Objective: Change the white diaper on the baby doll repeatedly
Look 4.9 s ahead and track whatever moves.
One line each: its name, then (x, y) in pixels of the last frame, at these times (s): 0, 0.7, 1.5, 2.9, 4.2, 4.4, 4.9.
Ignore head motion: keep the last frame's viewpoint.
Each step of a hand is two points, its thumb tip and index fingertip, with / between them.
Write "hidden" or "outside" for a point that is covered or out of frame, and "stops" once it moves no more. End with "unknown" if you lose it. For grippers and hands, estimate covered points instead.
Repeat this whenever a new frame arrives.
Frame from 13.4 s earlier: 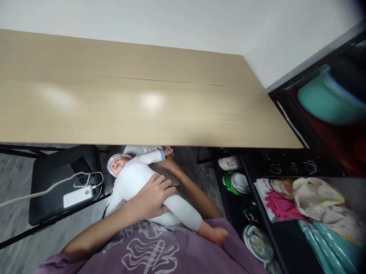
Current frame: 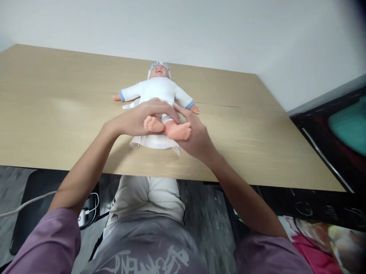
white diaper with orange print: (156, 141) (156, 141) (156, 125) (158, 110) stops
left hand: (168, 129)/(177, 123) (131, 138)/(143, 137) (142, 135)/(143, 135) unknown
right hand: (171, 131)/(172, 107) (181, 139)/(172, 141) (173, 139)/(167, 137) (183, 112)/(185, 111) (170, 99)/(175, 104) (170, 98)/(173, 103) (174, 112)/(167, 100)

